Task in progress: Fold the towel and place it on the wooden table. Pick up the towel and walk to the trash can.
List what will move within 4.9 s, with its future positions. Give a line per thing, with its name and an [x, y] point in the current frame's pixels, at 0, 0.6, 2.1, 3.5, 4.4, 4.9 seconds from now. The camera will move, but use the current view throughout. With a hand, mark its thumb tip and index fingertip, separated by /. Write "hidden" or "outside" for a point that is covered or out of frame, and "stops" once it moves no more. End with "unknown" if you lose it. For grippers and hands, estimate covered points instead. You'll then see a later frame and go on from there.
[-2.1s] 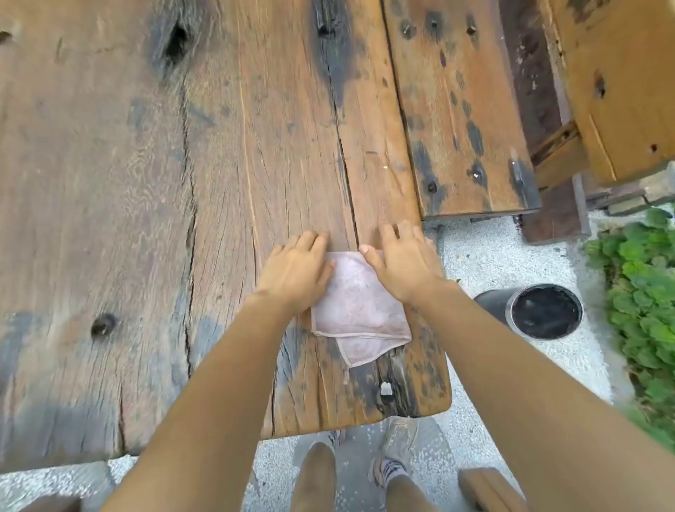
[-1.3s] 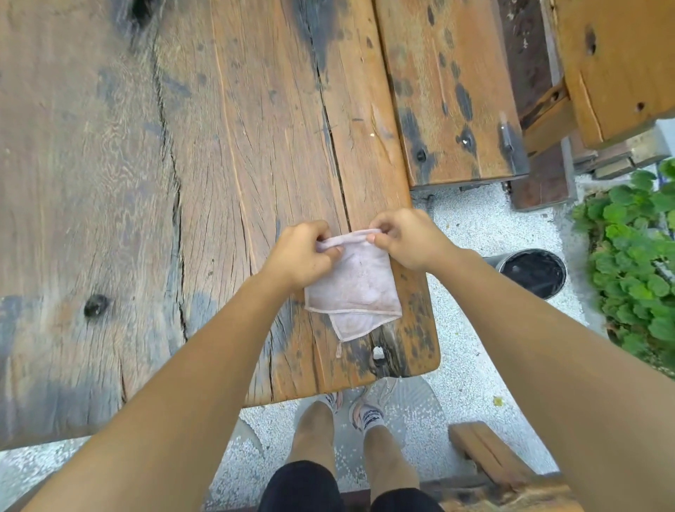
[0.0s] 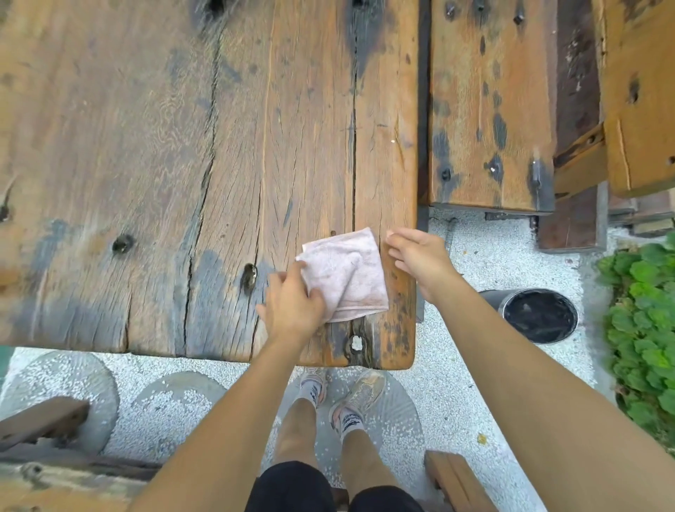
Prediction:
pale pink towel: [347, 274] [347, 275] outside outside [578, 372] [565, 369]
left hand: [314, 289]/[304, 264] [323, 256]/[319, 248] unknown
right hand: [387, 233]/[389, 229] [362, 228]/[360, 229] unknown

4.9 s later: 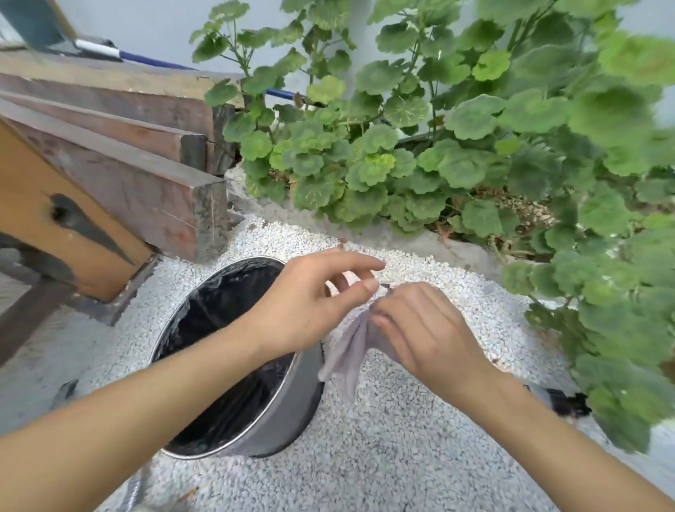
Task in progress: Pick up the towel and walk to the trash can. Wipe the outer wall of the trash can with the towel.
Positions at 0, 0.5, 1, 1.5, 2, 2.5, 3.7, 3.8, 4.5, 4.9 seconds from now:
pale pink towel: [354, 343] [359, 331] [380, 316] [378, 306] [346, 308] [279, 195] [280, 252] [279, 257] [300, 318] [302, 335]
black trash can with chrome rim and black liner: [238, 364] [238, 364] [238, 364] [228, 329] [245, 294] [242, 294] [228, 301] [228, 300] [235, 295] [237, 292]
left hand: [375, 284]/[386, 268] [386, 261]/[380, 258] [321, 315]/[291, 338] [237, 256]/[219, 265] [244, 223]/[244, 200] [241, 228]/[246, 197] [243, 240]/[237, 201] [234, 234]/[229, 199] [230, 233]/[226, 199] [223, 230]/[218, 197]
right hand: [381, 310]/[379, 307] [388, 308]/[390, 301] [398, 276]/[394, 278] [382, 246]/[375, 265] [347, 261]/[343, 278] [273, 202]/[264, 208] [265, 285]/[273, 243] [267, 291]/[274, 248] [294, 360]/[291, 317] [306, 358]/[292, 338]

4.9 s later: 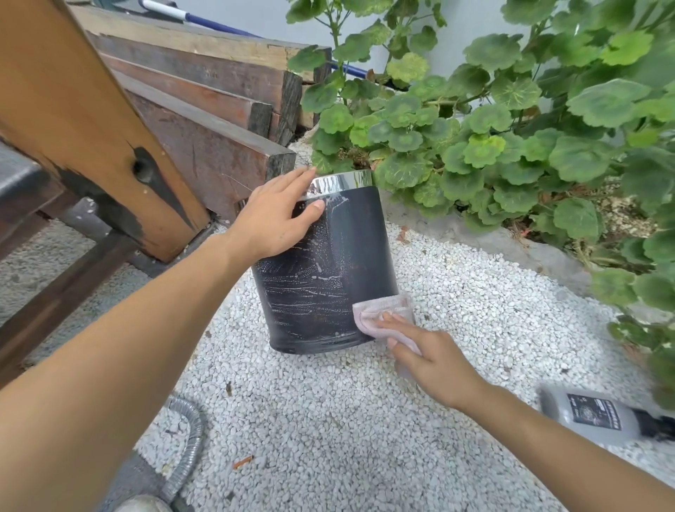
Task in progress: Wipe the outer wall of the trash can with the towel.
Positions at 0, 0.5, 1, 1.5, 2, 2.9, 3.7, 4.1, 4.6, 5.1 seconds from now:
pale pink towel: [385, 318] [411, 279] [354, 176] [355, 205] [364, 255] [374, 319] [337, 173] [341, 187] [341, 224] [355, 274]
black trash can with chrome rim and black liner: [323, 266] [317, 264] [315, 272] [309, 274] [312, 267] [317, 263] [313, 268] stops
left hand: [319, 200]/[312, 164] [312, 203]/[307, 171] [309, 209]/[307, 175] [305, 214]/[305, 176] [305, 208]/[303, 170] [300, 203]/[301, 166] [295, 210]/[292, 172] stops
right hand: [388, 342]/[372, 320] [421, 255]/[406, 250] [344, 194]/[346, 164] [345, 246]/[333, 203] [348, 295]/[340, 253] [375, 349]/[356, 326] [323, 189]/[320, 164] [316, 218]/[310, 176] [320, 260]/[310, 222] [341, 317]/[325, 281]

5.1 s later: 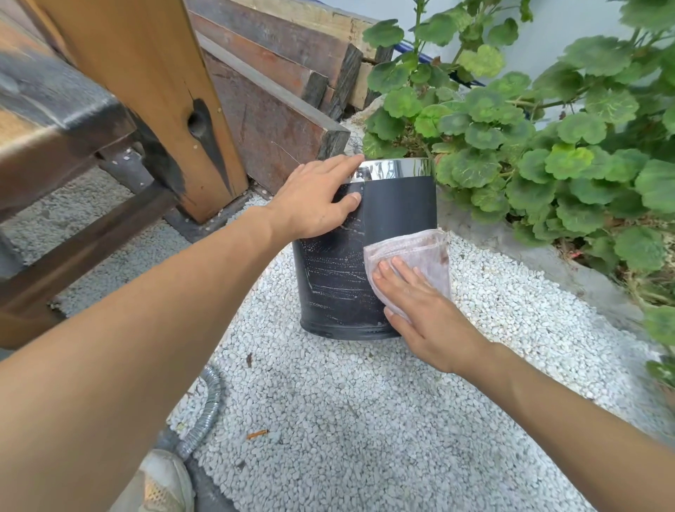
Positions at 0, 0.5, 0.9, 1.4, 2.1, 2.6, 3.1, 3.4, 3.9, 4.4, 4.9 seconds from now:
pale pink towel: [409, 268] [411, 320] [446, 300] [409, 158] [398, 201] [398, 249] [400, 315] [397, 330] [438, 223] [394, 195] [384, 223]
left hand: [355, 194]/[360, 153] [358, 194]/[363, 151] [349, 193]/[350, 157] [338, 194]/[344, 158] [333, 200]/[344, 159] [333, 198]/[344, 154] [335, 199]/[342, 153] [335, 199]/[344, 154] [336, 204]/[343, 157] [328, 211]/[351, 168] [325, 187]/[338, 157]
right hand: [388, 309]/[375, 270] [397, 367]/[376, 336] [465, 269]/[434, 273] [383, 167]/[378, 145] [364, 233]/[356, 191] [367, 286]/[357, 247] [378, 362]/[358, 327] [392, 339]/[369, 328] [457, 182]/[430, 179] [347, 212]/[349, 174] [341, 252]/[337, 216]

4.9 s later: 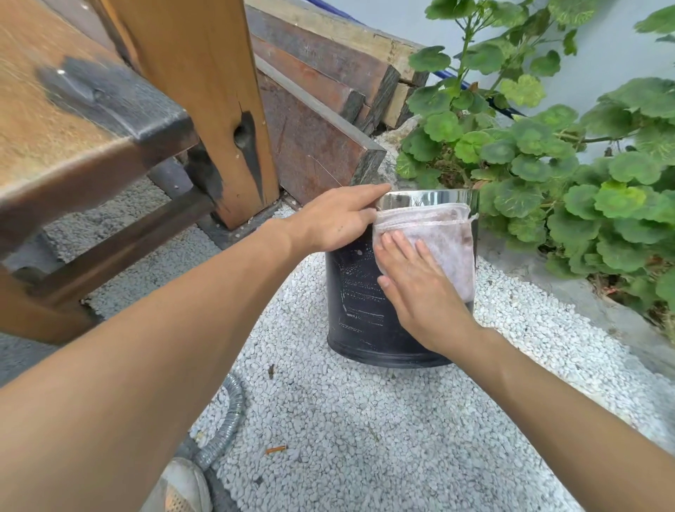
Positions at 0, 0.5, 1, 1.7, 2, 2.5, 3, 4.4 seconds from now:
pale pink towel: [428, 248] [424, 299] [417, 352] [457, 195] [446, 205] [431, 216] [412, 273] [367, 220]
left hand: [371, 208]/[385, 179] [378, 219]/[382, 181] [381, 219]/[386, 180] [383, 226]/[391, 190] [383, 230]/[394, 203] [337, 237]/[355, 221] [339, 237]/[376, 190] [319, 228]/[359, 200]
right hand: [383, 274]/[379, 237] [383, 334]/[374, 296] [390, 390]/[382, 382] [492, 150]/[486, 141] [395, 224]/[398, 195] [381, 247]/[384, 212] [375, 313]/[367, 279] [374, 196]/[378, 196]

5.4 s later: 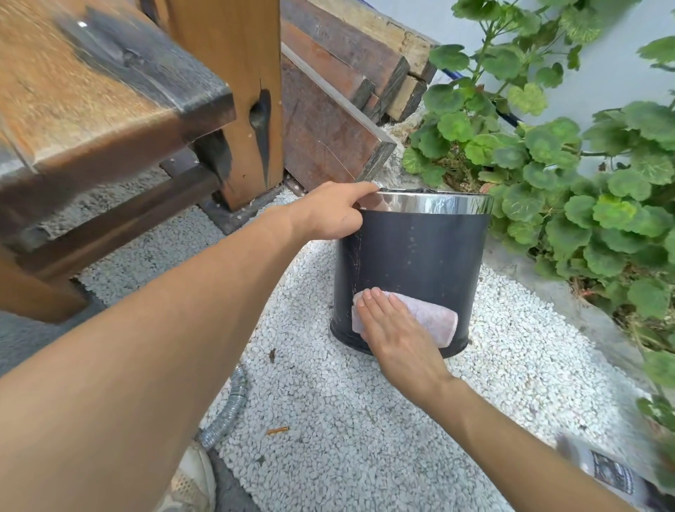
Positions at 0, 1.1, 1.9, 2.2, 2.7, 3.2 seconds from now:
pale pink towel: [411, 318] [392, 237] [359, 242] [339, 270] [337, 339] [387, 363]
black trash can with chrome rim and black liner: [409, 272] [395, 286] [395, 282] [402, 273] [407, 267] [408, 265]
left hand: [341, 218]/[374, 192] [338, 229]/[372, 197] [334, 221]/[368, 197] [343, 217]/[368, 201] [322, 217]/[362, 194] [347, 213]/[366, 194]
right hand: [396, 336]/[365, 299] [413, 202]/[412, 177] [387, 200]/[382, 163] [360, 232]/[361, 191] [344, 318]/[330, 279] [395, 331]/[378, 314]

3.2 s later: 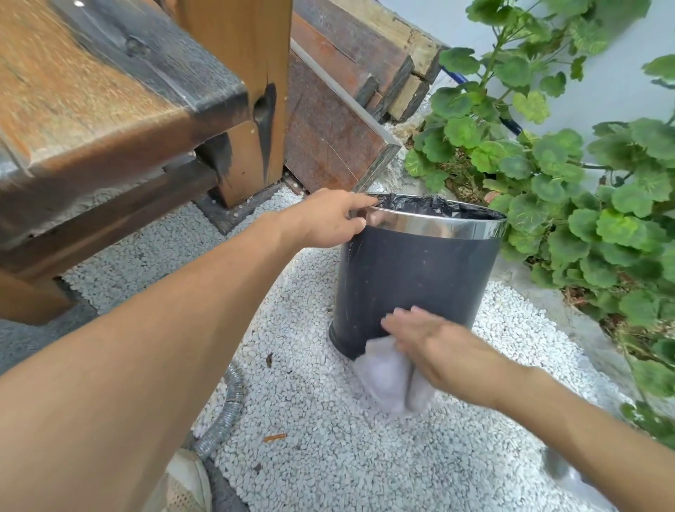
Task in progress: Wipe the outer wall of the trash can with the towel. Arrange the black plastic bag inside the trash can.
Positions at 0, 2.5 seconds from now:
pale pink towel: [392, 374] [550, 476]
black trash can with chrome rim and black liner: [416, 274] [520, 388]
left hand: [355, 219]/[374, 199] [458, 401]/[503, 379]
right hand: [401, 341]/[384, 323] [576, 452]/[549, 423]

